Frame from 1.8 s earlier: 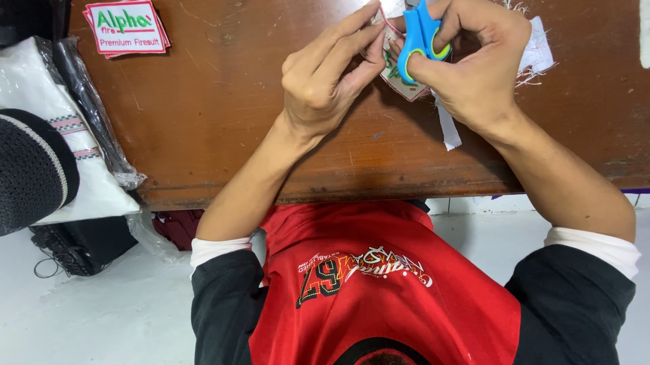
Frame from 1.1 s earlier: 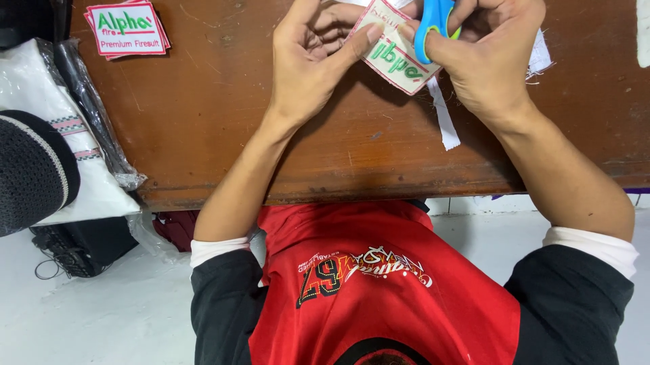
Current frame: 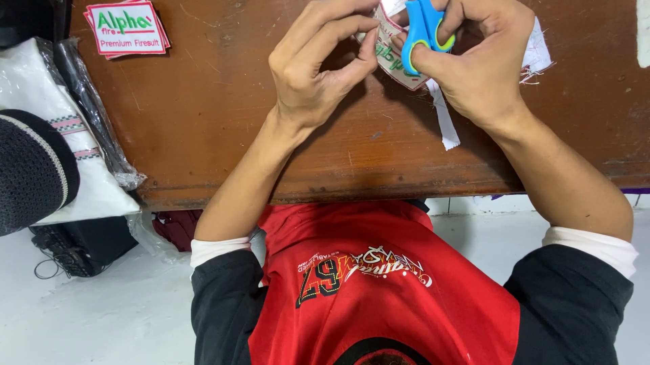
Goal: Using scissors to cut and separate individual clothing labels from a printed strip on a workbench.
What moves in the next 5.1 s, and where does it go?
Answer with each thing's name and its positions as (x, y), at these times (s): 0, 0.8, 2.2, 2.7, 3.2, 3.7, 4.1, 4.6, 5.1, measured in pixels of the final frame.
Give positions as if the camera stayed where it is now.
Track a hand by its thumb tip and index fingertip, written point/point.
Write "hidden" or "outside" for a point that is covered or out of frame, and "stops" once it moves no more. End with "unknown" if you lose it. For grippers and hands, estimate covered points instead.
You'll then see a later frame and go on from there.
blue-handled scissors: (424, 24) (420, 28) (394, 53) (397, 53) (397, 49) (396, 44) (392, 56) stops
red-bordered Alpha clothing label: (398, 51) (398, 55) (359, 22) (361, 24) (357, 22) (352, 20) (358, 29) (357, 30) (357, 18)
left hand: (377, 28)/(373, 23) (376, 27)/(373, 24) (319, 3)/(312, 6) (321, 7)/(313, 2) unknown
right hand: (416, 44)/(445, 51) (410, 47)/(444, 56) (396, 94)/(401, 98) (406, 87)/(393, 89) (407, 84)/(399, 92) (397, 84)/(391, 83) (396, 94)/(391, 94) (401, 93)/(396, 99) (403, 95)/(400, 100)

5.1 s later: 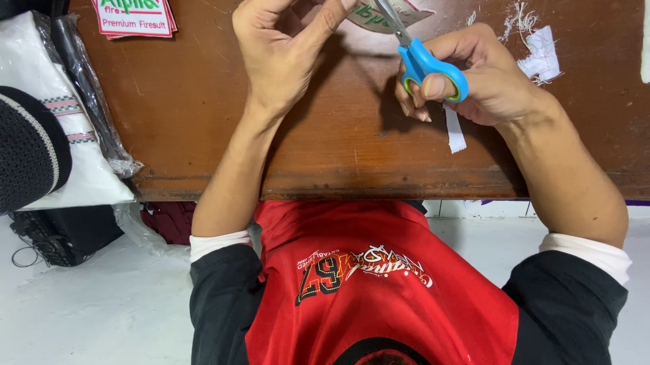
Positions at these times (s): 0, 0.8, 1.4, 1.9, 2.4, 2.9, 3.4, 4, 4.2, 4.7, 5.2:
blue-handled scissors: (415, 54) (404, 52) (406, 55) (405, 55) (400, 54) (411, 47) (448, 19) (444, 20) (449, 19) (445, 22) (432, 54)
red-bordered Alpha clothing label: (384, 11) (361, 14) (363, 13) (366, 12) (371, 10) (381, 13) (402, 31) (412, 43) (414, 41) (407, 46) (372, 16)
left hand: outside/(340, 1) outside/(315, 31) unknown
right hand: (425, 92)/(417, 99) (409, 91)/(410, 91) (414, 93)/(404, 92) (415, 92)/(406, 93) (406, 91)/(393, 90) (409, 90)/(405, 84) (414, 29)/(465, 41) (432, 40)/(472, 45) (421, 29)/(475, 44) (422, 37)/(471, 45) (422, 102)/(450, 94)

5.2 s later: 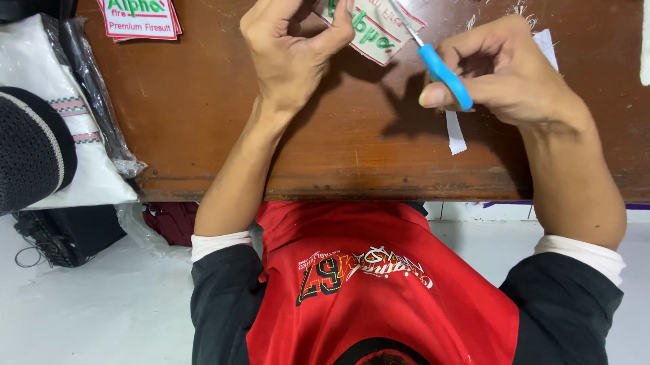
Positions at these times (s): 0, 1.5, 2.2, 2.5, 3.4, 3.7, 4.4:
blue-handled scissors: (431, 58) (473, 18) (505, 12) (493, 11) (426, 60) stops
red-bordered Alpha clothing label: (372, 21) (423, 29) (449, 3) (424, 7) (359, 40) stops
left hand: (344, 1)/(317, 35) (387, 25)/(386, 16) (429, 76)/(434, 57) (393, 30)/outside (367, 16)/(363, 29) (367, 16)/(364, 27) (367, 19)/(362, 35)
right hand: (421, 105)/(448, 97) (451, 26)/(497, 31) (480, 0)/(505, 8) (458, 19)/(504, 23) (420, 110)/(444, 91) (421, 113)/(447, 95) (421, 113)/(449, 96)

